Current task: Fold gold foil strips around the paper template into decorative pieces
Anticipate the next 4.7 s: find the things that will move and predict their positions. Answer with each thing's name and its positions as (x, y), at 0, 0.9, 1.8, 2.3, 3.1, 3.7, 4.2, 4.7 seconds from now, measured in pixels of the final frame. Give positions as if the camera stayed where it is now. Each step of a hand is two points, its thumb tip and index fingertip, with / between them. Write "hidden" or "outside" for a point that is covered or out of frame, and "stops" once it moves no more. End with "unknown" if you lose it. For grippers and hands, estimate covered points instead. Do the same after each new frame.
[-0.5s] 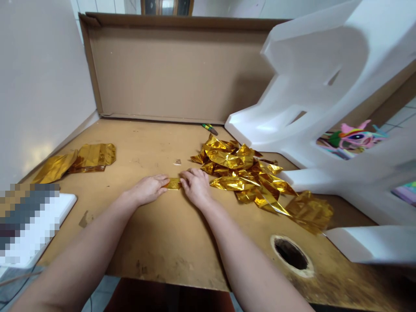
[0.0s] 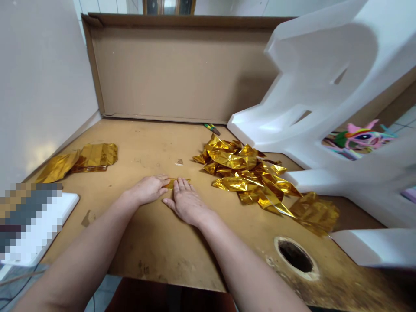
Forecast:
folded gold foil piece: (173, 183) (171, 184) (170, 186) (167, 186) (169, 184) (171, 177) (173, 173) (172, 173)
left hand: (166, 189)/(171, 181) (160, 179)/(159, 182) (157, 182)/(157, 180) (164, 181)/(164, 184) (164, 179)/(165, 183) (156, 173)/(157, 176) (154, 171)/(160, 170) (156, 174)/(159, 171)
right hand: (161, 196)/(173, 181) (185, 181)/(183, 186) (183, 184)/(184, 186) (178, 182)/(176, 183) (174, 180)/(176, 186) (184, 174)/(186, 180) (185, 170)/(187, 175) (182, 173)/(186, 171)

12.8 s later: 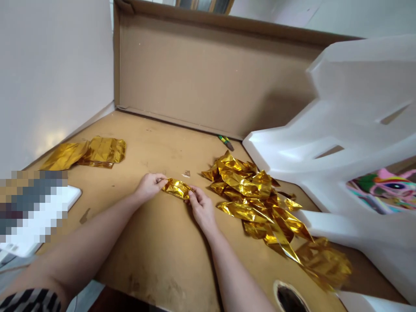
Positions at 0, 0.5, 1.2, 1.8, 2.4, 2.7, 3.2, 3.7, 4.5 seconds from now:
folded gold foil piece: (177, 188) (177, 188) (177, 188) (176, 186) (186, 176) (254, 166) hidden hidden hidden
creased gold foil sheet: (65, 155) (65, 155) (65, 155) (65, 155) (65, 155) (65, 155) (65, 155) (65, 157) (177, 184)
left hand: (166, 181)/(168, 183) (166, 181)/(169, 182) (167, 181)/(169, 183) (168, 178)/(169, 180) (168, 179)/(167, 175) (161, 175)/(162, 171) (109, 158)/(107, 151) (97, 157)/(94, 152) (166, 192)/(177, 192)
right hand: (188, 189)/(184, 187) (188, 189)/(183, 186) (187, 189)/(182, 187) (191, 195)/(185, 189) (198, 191)/(193, 187) (236, 186)/(248, 176) (238, 187)/(259, 176) (222, 186)/(230, 172) (186, 201)/(180, 197)

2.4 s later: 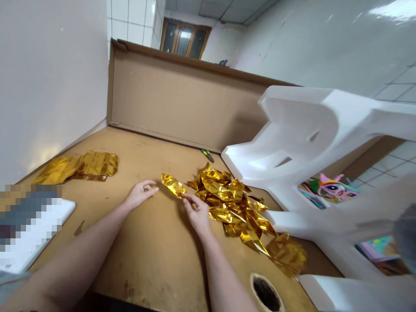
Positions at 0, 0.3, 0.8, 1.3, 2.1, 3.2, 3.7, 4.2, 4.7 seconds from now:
folded gold foil piece: (174, 185) (227, 175) hidden hidden hidden hidden hidden hidden hidden
creased gold foil sheet: (57, 170) (57, 170) (57, 170) (59, 170) (166, 192) (164, 192) (163, 192) (166, 192) (169, 188)
left hand: (158, 189)/(157, 186) (152, 186)/(152, 182) (103, 170)/(101, 164) (91, 170)/(87, 165) (156, 201)/(166, 201) (152, 182)/(151, 181) (151, 188)/(154, 181) (153, 190)/(157, 183) (152, 186)/(158, 187)
right hand: (184, 198)/(180, 195) (214, 192)/(223, 183) (216, 193)/(231, 183) (203, 192)/(209, 180) (174, 208)/(169, 205) (181, 200)/(174, 200) (186, 192)/(183, 188) (180, 200)/(179, 190) (185, 195)/(182, 194)

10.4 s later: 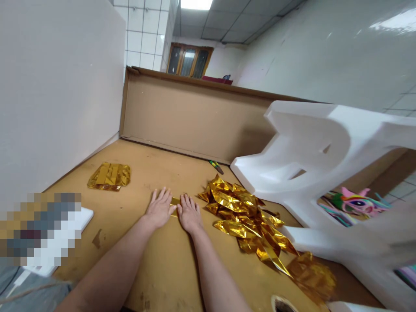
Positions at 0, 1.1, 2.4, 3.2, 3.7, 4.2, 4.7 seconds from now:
left hand: (175, 205)/(172, 194) (170, 208)/(173, 198) (175, 205)/(173, 197) (168, 207)/(171, 197) (162, 202)/(163, 194) (161, 202)/(166, 196) (159, 202)/(166, 194)
right hand: (178, 203)/(180, 195) (165, 203)/(164, 195) (175, 205)/(177, 196) (167, 206)/(170, 197) (181, 206)/(183, 198) (183, 207)/(183, 196) (183, 209)/(182, 194)

